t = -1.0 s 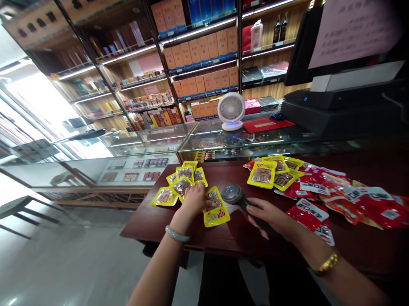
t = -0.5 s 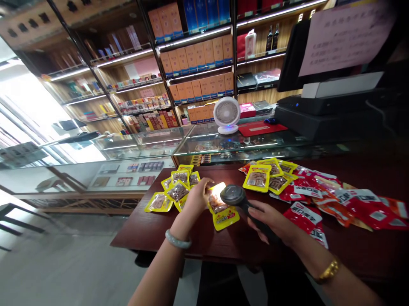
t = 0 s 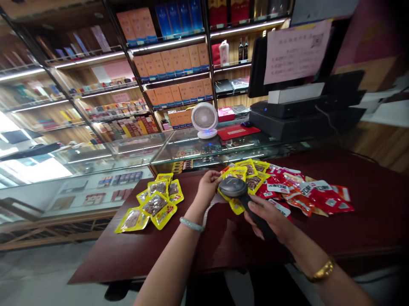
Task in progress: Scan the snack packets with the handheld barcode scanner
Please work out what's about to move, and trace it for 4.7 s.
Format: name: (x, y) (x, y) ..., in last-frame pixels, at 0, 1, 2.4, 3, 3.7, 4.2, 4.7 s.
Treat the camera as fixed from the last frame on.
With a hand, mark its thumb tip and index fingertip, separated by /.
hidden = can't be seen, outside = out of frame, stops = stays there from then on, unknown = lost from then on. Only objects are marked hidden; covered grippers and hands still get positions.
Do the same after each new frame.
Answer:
black handheld barcode scanner: (246, 202) (187, 212) (192, 198) (204, 187) (207, 184) (205, 187) (203, 191)
yellow snack packet: (231, 196) (227, 184) stops
yellow snack packet: (157, 207) (159, 211) (206, 203) stops
yellow snack packet: (158, 189) (158, 189) (160, 193) (179, 191) (198, 195) stops
yellow snack packet: hidden hidden hidden (159, 187) (160, 191) (160, 182) (170, 174)
left hand: (224, 178)/(220, 176) (149, 204)/(143, 205) (161, 197)/(150, 198) (178, 194)/(169, 195) (172, 186)/(163, 183) (158, 187)/(154, 186) (167, 179)/(167, 179)
right hand: (246, 203)/(242, 205) (184, 209)/(186, 215) (189, 197)/(192, 199) (202, 183)/(205, 192) (206, 182)/(209, 190) (204, 185)/(206, 191) (202, 190)/(201, 194)

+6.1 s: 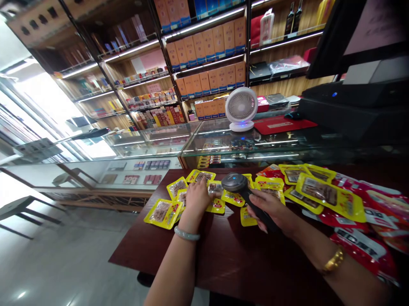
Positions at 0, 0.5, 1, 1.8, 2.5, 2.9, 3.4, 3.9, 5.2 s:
black handheld barcode scanner: (247, 196) (248, 194) (249, 192) (247, 195) (248, 195) (249, 194) (250, 192) (248, 197) (243, 204)
yellow snack packet: (215, 196) (213, 189) (219, 184) (251, 182) (251, 182) (251, 182) hidden hidden hidden
yellow snack packet: (201, 178) (201, 178) (201, 178) (211, 184) (214, 191) (215, 184) (227, 185) (244, 182) (244, 182)
yellow snack packet: (183, 198) (183, 198) (183, 198) (183, 198) (183, 198) (183, 198) (183, 198) (187, 208) (208, 201)
left hand: (217, 194)/(207, 180) (213, 186)/(205, 184) (217, 182)/(212, 181) (215, 185)/(214, 178) (221, 189)/(207, 185) (209, 180)/(205, 176) (220, 181)/(217, 175) (202, 189)/(201, 184) (206, 181)/(203, 187)
right hand: (248, 195)/(246, 200) (249, 193)/(250, 199) (250, 192)/(252, 199) (248, 195)/(247, 201) (248, 195)/(243, 196) (249, 193)/(248, 200) (252, 193)/(249, 199) (249, 198)/(247, 202) (245, 203)/(240, 205)

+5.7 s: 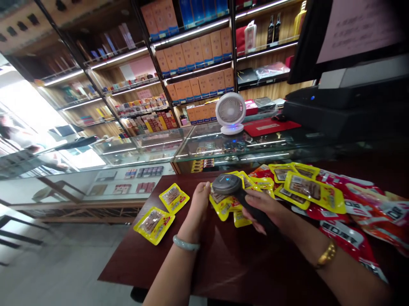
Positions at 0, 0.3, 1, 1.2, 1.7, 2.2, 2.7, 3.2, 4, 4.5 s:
black handheld barcode scanner: (242, 197) (255, 187) (239, 206) (240, 201) (246, 191) (245, 194) (233, 214) (231, 225) (244, 226) hidden
yellow snack packet: (223, 202) (241, 192) (254, 188) (254, 188) (254, 188) (254, 188) hidden hidden hidden hidden
yellow snack packet: (174, 198) (174, 198) (186, 194) (201, 193) (212, 184) (235, 194) (255, 186) (255, 186) (255, 186) hidden
yellow snack packet: (154, 224) (154, 224) (154, 224) (154, 224) (154, 224) (154, 224) (154, 224) (159, 225) (214, 227) (270, 191)
left hand: (212, 181)/(212, 187) (236, 193)/(235, 183) (192, 199)/(173, 184) (201, 196)/(190, 184) (209, 188)/(205, 187) (237, 195)/(234, 190) (219, 199)/(217, 186) (149, 227)/(138, 233) (201, 212)/(194, 213) (263, 178)/(253, 174)
right hand: (245, 196)/(240, 201) (257, 184)/(259, 195) (239, 203)/(231, 200) (241, 199)/(234, 196) (245, 191)/(242, 192) (247, 193)/(243, 199) (234, 214)/(234, 219) (230, 224)/(228, 227) (248, 228)/(240, 224) unknown

